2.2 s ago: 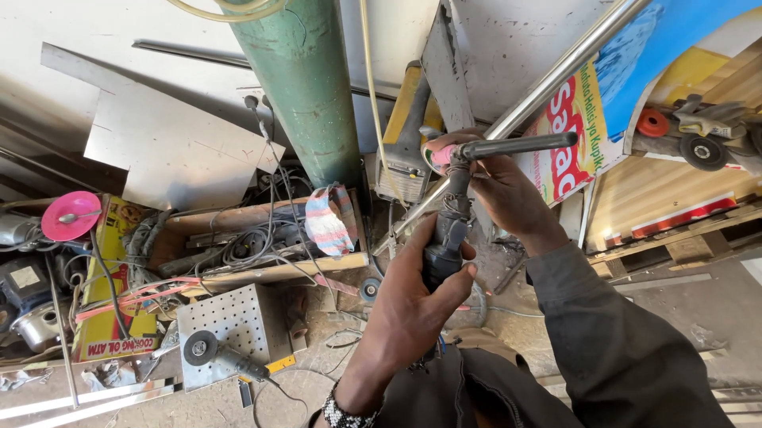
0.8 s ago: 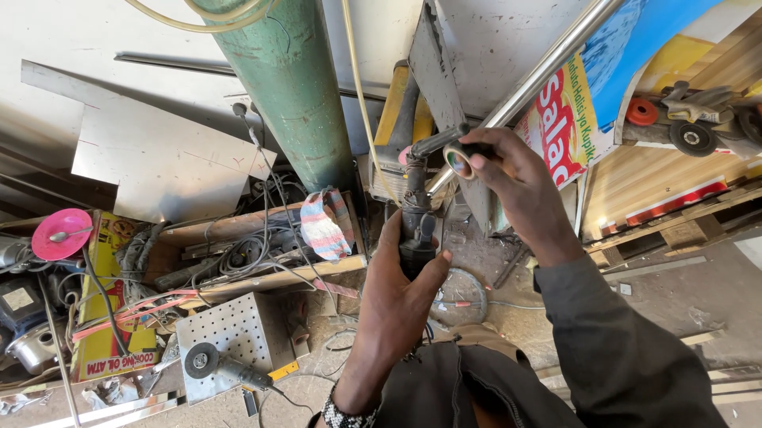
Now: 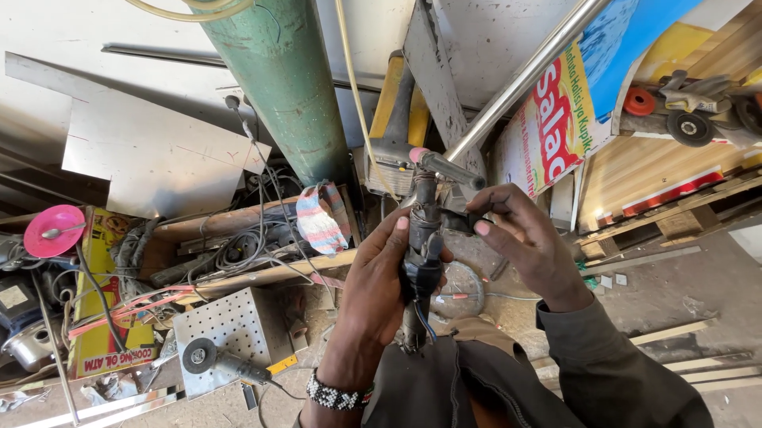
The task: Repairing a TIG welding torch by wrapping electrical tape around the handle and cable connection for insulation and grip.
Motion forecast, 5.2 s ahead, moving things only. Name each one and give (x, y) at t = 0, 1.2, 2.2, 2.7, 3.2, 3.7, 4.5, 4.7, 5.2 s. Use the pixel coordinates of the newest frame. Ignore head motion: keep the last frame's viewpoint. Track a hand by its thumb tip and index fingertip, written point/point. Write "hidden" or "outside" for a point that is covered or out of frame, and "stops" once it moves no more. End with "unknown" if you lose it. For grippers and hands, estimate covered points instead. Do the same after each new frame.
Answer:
TIG welding torch with pink nozzle: (425, 226) (442, 242) (441, 236) (448, 238) (451, 242) (447, 244) (442, 242) stops
roll of black electrical tape: (481, 221) (506, 245) (546, 229) (500, 236) (492, 235) (496, 237) (498, 238) (506, 235) (483, 241)
left hand: (403, 223)/(429, 205) (441, 244)/(441, 242) (425, 217)/(447, 228) (429, 227)/(439, 228) (430, 229)/(439, 229) (430, 223)/(439, 226) (429, 236)/(438, 239) (423, 236)/(428, 236) (422, 238)/(423, 235)
right hand: (483, 227)/(472, 203) (473, 253)/(462, 222) (536, 225)/(524, 214) (506, 231)/(490, 240) (479, 232)/(470, 224) (475, 231)/(474, 229) (467, 240)/(470, 221) (481, 230)/(481, 220) (465, 233)/(463, 232)

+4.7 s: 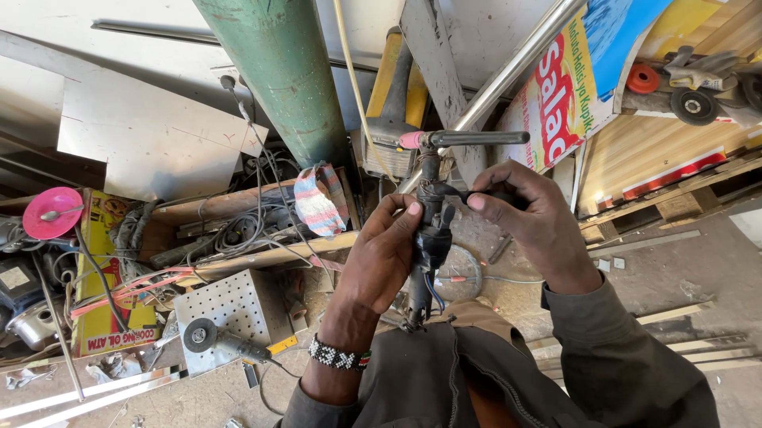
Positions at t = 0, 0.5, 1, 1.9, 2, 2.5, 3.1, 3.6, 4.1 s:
TIG welding torch with pink nozzle: (431, 209) (431, 211) (431, 211) (433, 211) (434, 212) (434, 211) (432, 214) (427, 218) (420, 220)
roll of black electrical tape: (497, 203) (473, 210) (468, 219) (475, 215) (473, 220) (477, 210) (470, 218) (467, 219) (481, 216)
left hand: (413, 206)/(419, 207) (412, 209)/(414, 207) (413, 212)/(414, 204) (418, 211)/(415, 203) (417, 212)/(416, 202) (414, 216)/(413, 208) (414, 218)/(412, 211) (416, 209)/(417, 214) (405, 204)/(405, 216)
right hand: (470, 199)/(472, 190) (455, 202)/(453, 202) (455, 201)/(447, 200) (459, 204)/(454, 206) (459, 205)/(453, 205) (465, 193)/(453, 192) (454, 204)/(447, 203) (446, 207)/(445, 208) (445, 206)/(444, 201)

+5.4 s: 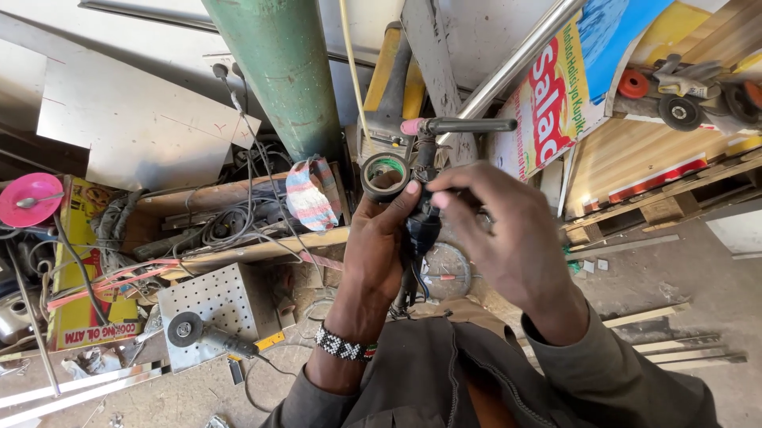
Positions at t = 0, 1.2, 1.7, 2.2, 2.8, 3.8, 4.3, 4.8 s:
TIG welding torch with pink nozzle: (423, 195) (402, 200) (396, 192) (397, 190) (416, 199) (395, 217) (380, 189) (386, 187)
roll of black electrical tape: (385, 175) (437, 186) (446, 180) (444, 193) (382, 172) (368, 166) (397, 197) (438, 178)
left hand: (416, 189)/(406, 176) (394, 195)/(388, 179) (382, 187)/(383, 180) (376, 180)/(389, 176) (402, 187)/(409, 201) (397, 191)/(393, 159) (373, 186)/(367, 172) (379, 186)/(379, 170)
right hand: (442, 197)/(433, 178) (445, 187)/(444, 168) (449, 187)/(436, 163) (450, 198)/(430, 178) (404, 180)/(389, 169) (374, 192)/(359, 134) (421, 237)/(412, 191) (431, 183)/(423, 164)

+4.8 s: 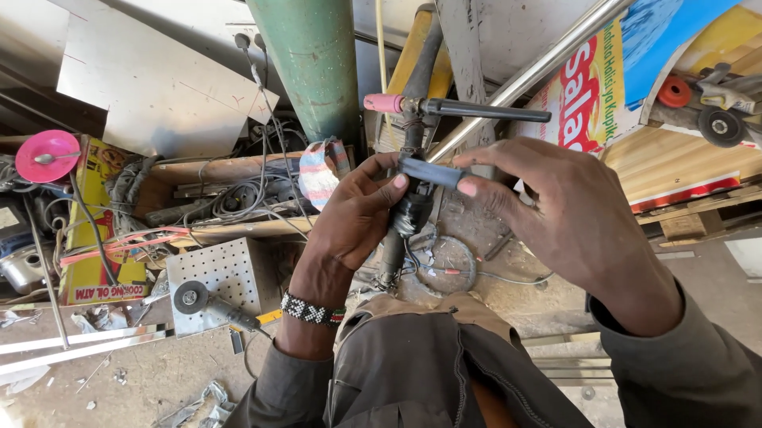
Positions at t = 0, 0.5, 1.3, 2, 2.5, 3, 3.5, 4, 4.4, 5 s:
TIG welding torch with pink nozzle: (412, 182) (411, 184) (414, 179) (430, 185) (440, 191) (436, 187) (424, 201) (414, 171) (417, 169) (420, 174)
roll of black electrical tape: (474, 181) (499, 180) (501, 176) (485, 177) (418, 155) (419, 160) (415, 172) (490, 177) (523, 160) (520, 166)
left hand: (405, 181)/(406, 163) (413, 179)/(411, 172) (420, 176)/(416, 173) (412, 177)/(422, 192) (429, 181)/(446, 187) (440, 186)/(430, 180) (427, 188)/(420, 167) (410, 173)/(394, 154) (411, 179)/(400, 159) (412, 182)/(401, 166)
right hand: (468, 186)/(458, 164) (466, 169)/(463, 156) (464, 169)/(470, 157) (455, 178)/(451, 164) (442, 171)/(455, 106) (412, 190)/(435, 121) (433, 199)/(412, 151) (466, 193)/(479, 171) (490, 168)/(510, 154) (493, 163)/(487, 133)

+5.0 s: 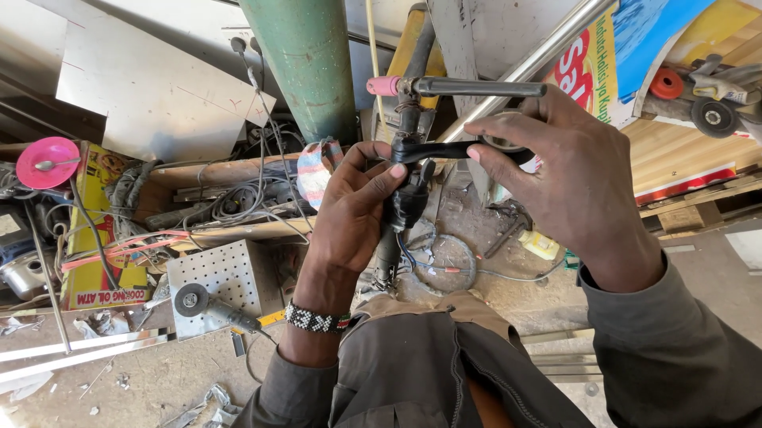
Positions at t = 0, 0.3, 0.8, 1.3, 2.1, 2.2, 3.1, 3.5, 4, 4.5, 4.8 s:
TIG welding torch with pink nozzle: (407, 164) (408, 166) (409, 171) (449, 186) (425, 169) (421, 167) (421, 166) (427, 173) (420, 176) (456, 121) (434, 193)
roll of black electrical tape: (505, 152) (499, 148) (497, 173) (414, 143) (402, 129) (392, 142) (490, 160) (466, 148) (405, 131) (418, 134) (416, 146)
left hand: (399, 171)/(389, 156) (402, 167)/(392, 164) (404, 170)/(395, 164) (438, 190)/(449, 199) (419, 176)/(424, 194) (415, 171)/(422, 186) (413, 166)/(409, 152) (427, 151)/(422, 173) (420, 162)/(430, 162) (459, 185)/(457, 160) (432, 201)/(438, 190)
right hand: (478, 151)/(472, 121) (473, 143)/(474, 116) (469, 176)/(469, 160) (447, 174)/(458, 105) (387, 164)/(406, 85) (388, 168)/(385, 97) (481, 169)/(482, 145) (437, 151)/(433, 124) (451, 169)/(453, 124) (405, 178)/(422, 128) (424, 152)/(413, 113)

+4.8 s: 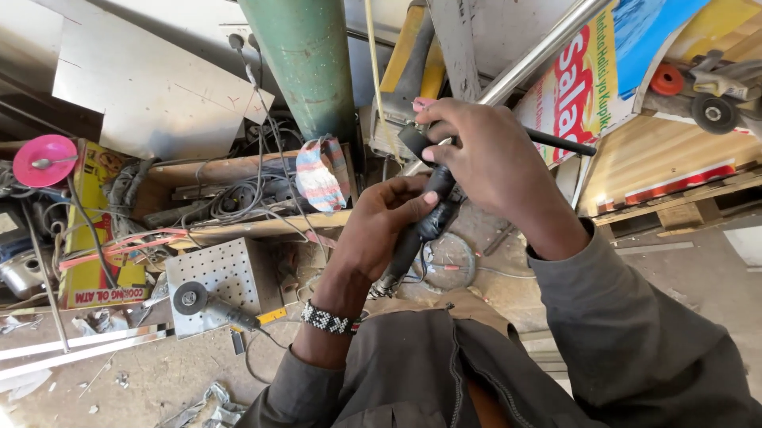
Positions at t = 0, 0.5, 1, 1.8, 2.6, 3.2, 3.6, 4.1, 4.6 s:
TIG welding torch with pink nozzle: (437, 190) (420, 183) (427, 161) (434, 160) (452, 181) (458, 199) (466, 164) (428, 176) (461, 167)
roll of black electrical tape: (419, 143) (425, 170) (504, 151) (521, 148) (489, 176) (417, 172) (422, 162) (478, 173) (540, 157)
left hand: (435, 198)/(441, 187) (421, 178)/(418, 165) (411, 164)/(415, 144) (414, 169)/(424, 153) (450, 181)/(435, 198) (460, 190)/(466, 216) (465, 206)/(467, 195) (435, 173)/(424, 161) (461, 152)/(461, 151)
right hand: (427, 149)/(416, 109) (429, 205)/(426, 155) (486, 154)/(490, 145) (500, 148)/(501, 140) (463, 182)/(460, 172) (455, 169)/(457, 118) (470, 214)/(454, 194) (468, 212)/(470, 154) (520, 174)/(515, 143)

